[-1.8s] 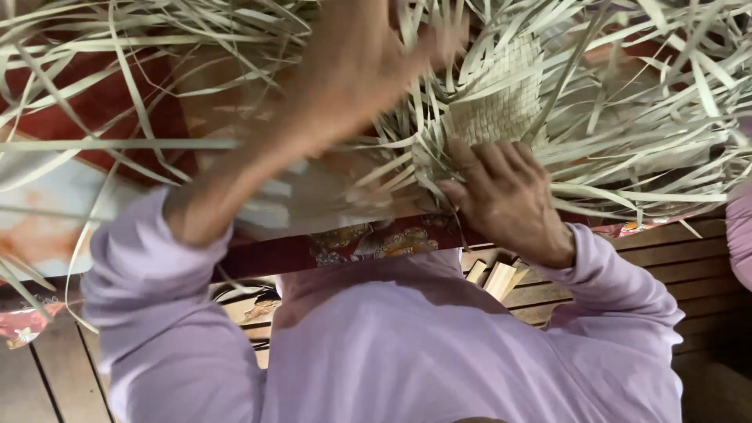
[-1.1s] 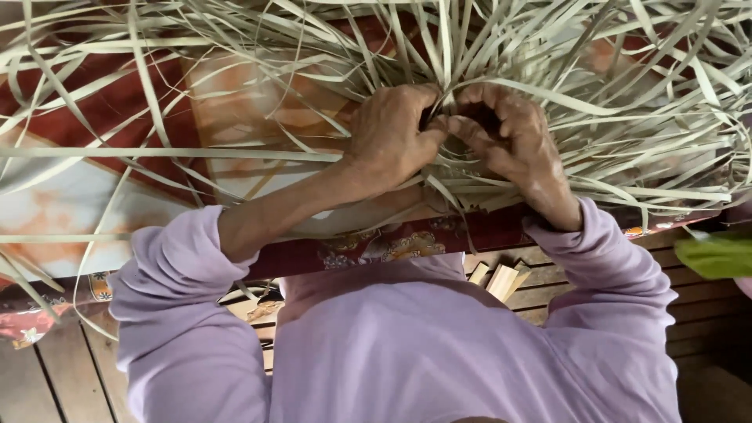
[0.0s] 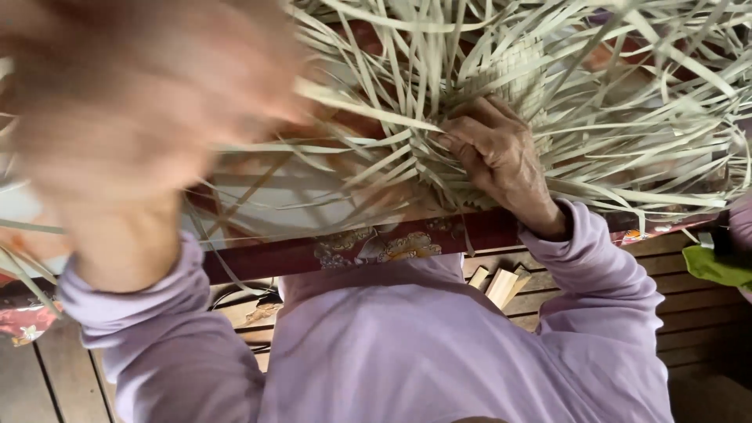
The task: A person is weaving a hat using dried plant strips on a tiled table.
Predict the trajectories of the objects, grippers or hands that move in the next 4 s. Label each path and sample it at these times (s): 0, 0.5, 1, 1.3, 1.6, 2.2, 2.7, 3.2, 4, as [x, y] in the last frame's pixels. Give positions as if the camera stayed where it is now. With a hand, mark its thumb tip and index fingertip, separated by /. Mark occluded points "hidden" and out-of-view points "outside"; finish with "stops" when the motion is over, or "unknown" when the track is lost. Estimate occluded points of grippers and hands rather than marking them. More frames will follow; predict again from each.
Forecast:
partly woven straw hat: [488, 115] [489, 114] [487, 115] [487, 113] [489, 112] [487, 116] [490, 129] stops
right hand: [459, 134]/[442, 129] [434, 141]/[436, 122] [440, 142]/[439, 117] [442, 144]/[439, 118] [446, 142]/[444, 123] [444, 149]/[458, 127] [459, 181]/[458, 164] [440, 141]/[434, 125] [446, 184]/[443, 169]

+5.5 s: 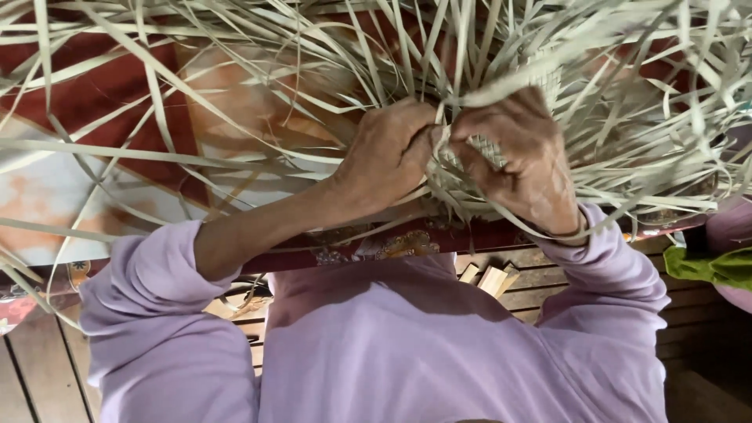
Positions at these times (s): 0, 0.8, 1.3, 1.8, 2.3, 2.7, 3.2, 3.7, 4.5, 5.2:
partly woven straw hat: [496, 132] [498, 132] [510, 137] [507, 134] [505, 136] [516, 143] [509, 137] [508, 137] [510, 145] [510, 119]
left hand: [430, 133]/[434, 149] [448, 138]/[446, 146] [459, 146]/[444, 156] [445, 146]/[450, 151] [448, 151]/[464, 140] [475, 150]/[476, 145] [461, 135]/[469, 132] [455, 143]/[467, 138] [464, 140]/[467, 144] [467, 85]/[470, 73]
right hand: [463, 131]/[462, 125] [456, 162]/[472, 154] [515, 101]/[506, 114] [496, 123]/[508, 117] [467, 167]/[481, 158] [504, 126]/[517, 126] [514, 147]/[520, 145] [497, 158]/[489, 163] outside/[750, 368] [494, 181]/[460, 171]

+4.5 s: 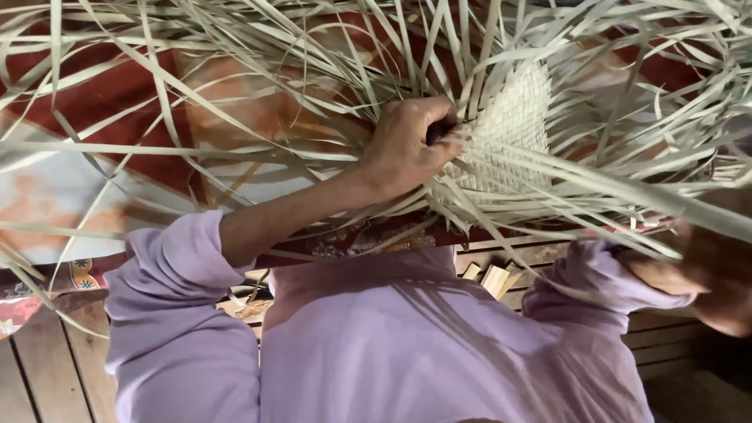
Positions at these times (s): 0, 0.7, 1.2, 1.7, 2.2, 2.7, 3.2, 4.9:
partly woven straw hat: [496, 139] [494, 113] [488, 109] [486, 105] [489, 110] stops
left hand: [452, 136]/[455, 139] [453, 82]/[456, 71] [416, 122]/[412, 132] [414, 113]/[421, 127] [425, 124]/[425, 132] [407, 143]/[423, 138] [421, 132]/[418, 130] [422, 105]/[409, 114]
right hand: outside/[742, 351] [479, 173]/[447, 164] [437, 140]/[437, 132] [432, 141]/[439, 111] [435, 135]/[444, 136] [451, 138]/[447, 146] [502, 139]/[489, 134] [654, 135]/[648, 152]

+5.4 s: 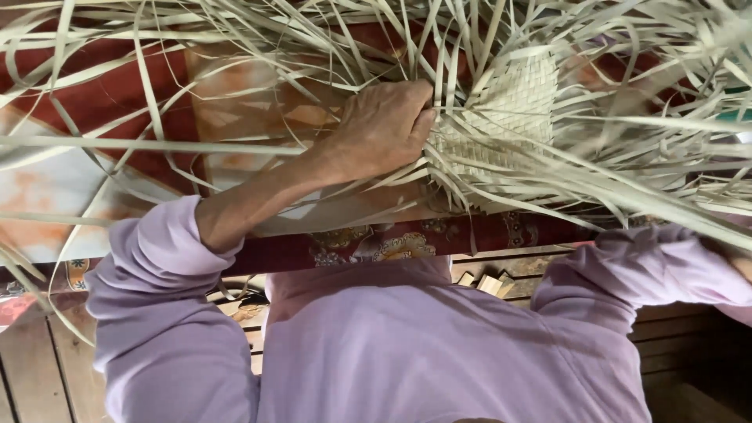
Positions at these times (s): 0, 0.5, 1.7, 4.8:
partly woven straw hat: [496, 127] [507, 125] [513, 125] [505, 118]
left hand: [431, 115]/[418, 123] [475, 111]/[463, 118] [481, 108]/[475, 75] [450, 121]/[418, 86]

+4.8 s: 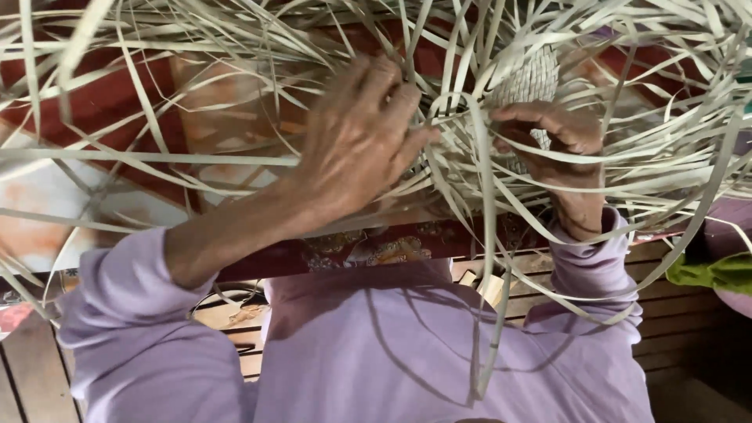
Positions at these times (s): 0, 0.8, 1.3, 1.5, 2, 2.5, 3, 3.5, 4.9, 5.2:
partly woven straw hat: [498, 120] [495, 128] [491, 130] [490, 135] [495, 144] stops
left hand: [440, 125]/[407, 89] [416, 137]/[411, 148] [412, 150]/[421, 152] [418, 152]/[429, 157] [440, 150]/[436, 160] [434, 150]/[435, 157] [425, 160]/[430, 154] [429, 157]/[444, 163] [426, 155]/[446, 148] [433, 155]/[444, 166]
right hand: [525, 157]/[561, 122] [511, 160]/[507, 141] [441, 132]/[440, 125] [442, 155]/[443, 158] [445, 190]/[464, 175] [467, 167]/[461, 171] [495, 127]/[485, 144] [458, 166]/[455, 162] [463, 137]/[468, 134] [456, 177]/[461, 166]

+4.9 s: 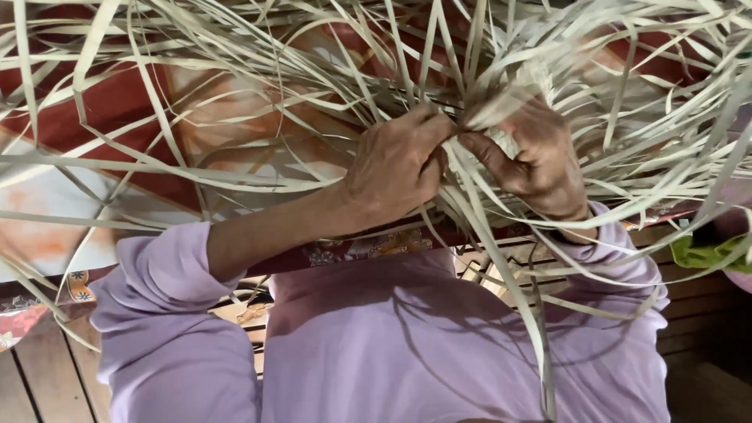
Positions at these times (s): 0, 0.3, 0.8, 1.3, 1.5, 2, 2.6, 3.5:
left hand: [426, 145]/[446, 137] [433, 144]/[444, 155] [447, 154]/[466, 143] [444, 150]/[464, 135] [433, 151]/[463, 140] [447, 153]/[457, 152] [450, 167]/[462, 143] [457, 126]/[466, 135]
right hand: [463, 124]/[468, 121] [457, 166]/[462, 154] [487, 158]/[480, 155] [489, 121]/[490, 124] [480, 129]/[483, 119] [500, 199]/[482, 161] [486, 132]/[481, 137] [574, 125]/[540, 117]

